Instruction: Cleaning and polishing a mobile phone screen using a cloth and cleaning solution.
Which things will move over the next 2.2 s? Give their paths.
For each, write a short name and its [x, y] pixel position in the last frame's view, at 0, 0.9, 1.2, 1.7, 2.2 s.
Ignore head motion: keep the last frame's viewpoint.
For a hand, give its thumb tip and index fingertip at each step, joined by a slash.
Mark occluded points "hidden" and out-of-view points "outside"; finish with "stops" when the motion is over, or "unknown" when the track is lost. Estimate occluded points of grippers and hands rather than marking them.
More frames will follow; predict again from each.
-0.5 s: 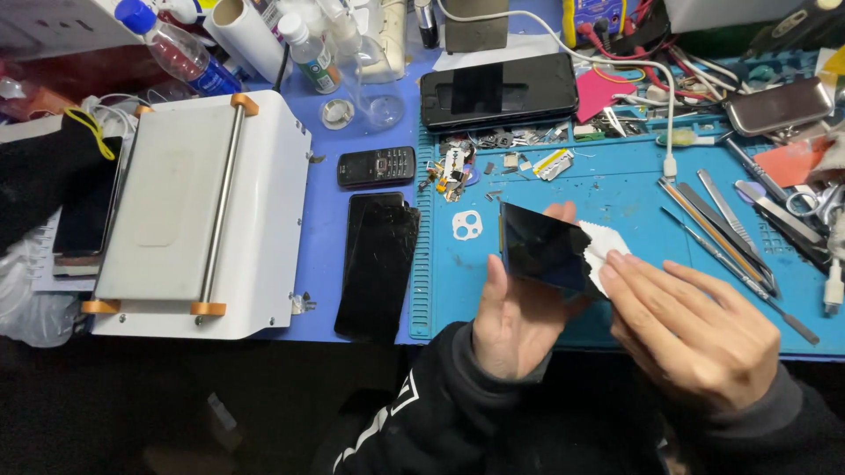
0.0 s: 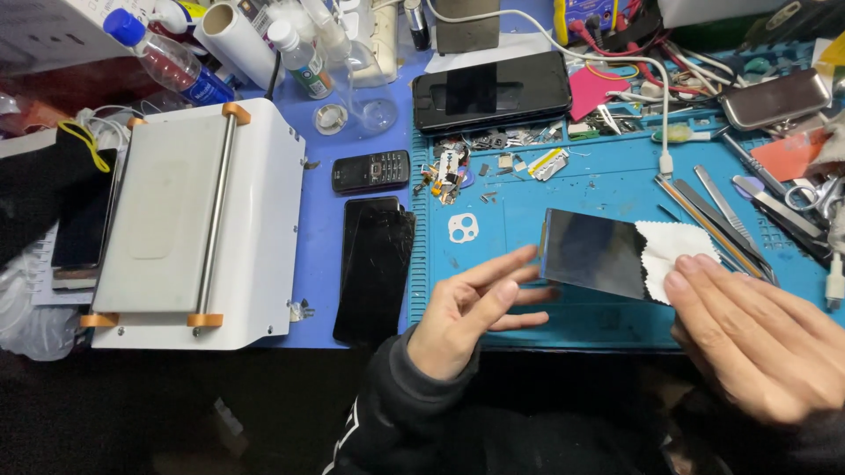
black phone screen panel: [615, 257] [578, 300] [573, 309] [578, 306] [581, 300]
white cleaning cloth with zigzag edges: [677, 260] [623, 300] [619, 306] [623, 310] [624, 299]
left hand: [508, 283]/[530, 248] [492, 294]/[482, 296] [546, 342]/[528, 268] [577, 350]/[550, 261] [586, 338]/[565, 269]
right hand: [682, 301]/[673, 269] [636, 342]/[615, 317] [633, 348]/[614, 322] [609, 372]/[610, 302] [597, 390]/[609, 310]

